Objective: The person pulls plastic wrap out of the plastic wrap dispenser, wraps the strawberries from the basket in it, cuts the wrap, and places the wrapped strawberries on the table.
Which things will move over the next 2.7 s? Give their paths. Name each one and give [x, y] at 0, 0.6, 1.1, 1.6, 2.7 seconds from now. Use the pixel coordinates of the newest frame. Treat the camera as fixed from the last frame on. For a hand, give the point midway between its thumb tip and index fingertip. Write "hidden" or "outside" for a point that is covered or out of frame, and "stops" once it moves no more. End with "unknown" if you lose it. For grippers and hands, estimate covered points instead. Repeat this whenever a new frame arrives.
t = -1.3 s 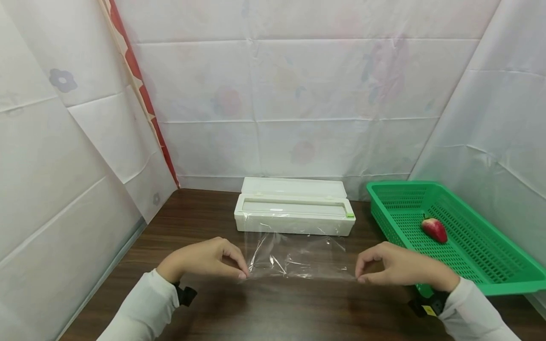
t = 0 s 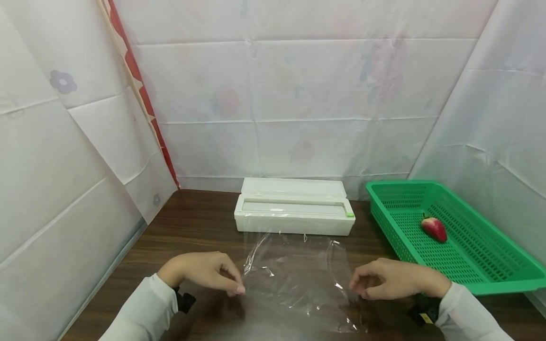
left hand: [233, 296] [234, 305] [238, 274] [235, 247] [237, 235]
right hand: [353, 296] [350, 294] [352, 286] [353, 271] [369, 240]

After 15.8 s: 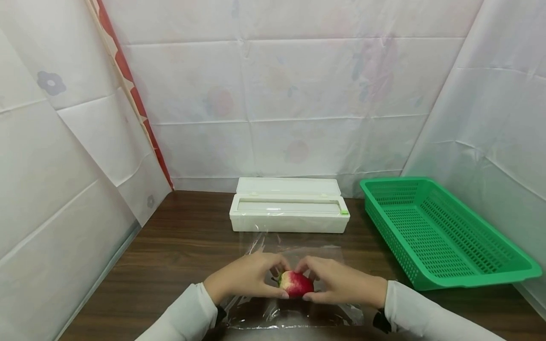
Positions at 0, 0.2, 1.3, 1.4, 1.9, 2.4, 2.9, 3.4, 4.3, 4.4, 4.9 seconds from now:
red strawberry: [296, 284] [295, 290] [291, 304] stops
left hand: [283, 287] [282, 292] [277, 308] [277, 308] [270, 304] [250, 329] [249, 322] [246, 318] [253, 320] [255, 325] [255, 317]
right hand: [292, 287] [291, 292] [286, 307] [286, 307] [289, 304] [314, 326] [317, 329] [315, 328] [313, 315] [313, 316] [310, 312]

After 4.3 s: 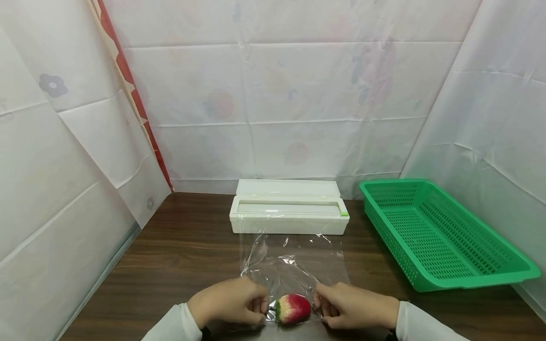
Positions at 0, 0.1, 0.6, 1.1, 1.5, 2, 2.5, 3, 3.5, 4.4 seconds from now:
clear plastic wrap sheet: [292, 276] [292, 276] [291, 275] [292, 272] [291, 271] [292, 267] [292, 264] [292, 259] stops
red strawberry: [293, 309] [293, 309] [293, 308] [293, 303] [292, 298] [291, 288] [292, 283] [291, 274] stops
left hand: [253, 321] [256, 327] [255, 318] [267, 302] [266, 291] [268, 279] [266, 275] [267, 265] [268, 267] [273, 279]
right hand: [314, 317] [313, 317] [310, 314] [305, 309] [305, 299] [304, 287] [304, 278] [300, 269] [302, 271] [309, 264]

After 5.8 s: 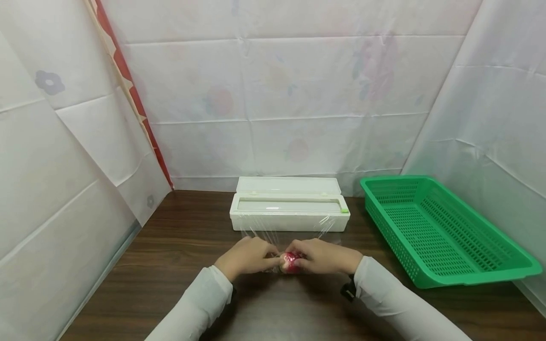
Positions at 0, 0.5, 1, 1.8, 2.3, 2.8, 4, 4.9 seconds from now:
clear plastic wrap sheet: [292, 248] [291, 248] [292, 246] [292, 243] [291, 243] [291, 242] [286, 240] [283, 240]
red strawberry: [291, 262] [291, 260] [293, 256] [293, 250] [291, 247] [291, 244] stops
left hand: [275, 262] [277, 252] [280, 260] [279, 251] [279, 245] [280, 242] [268, 229] [229, 208]
right hand: [283, 261] [284, 255] [282, 250] [286, 243] [285, 241] [283, 245] stops

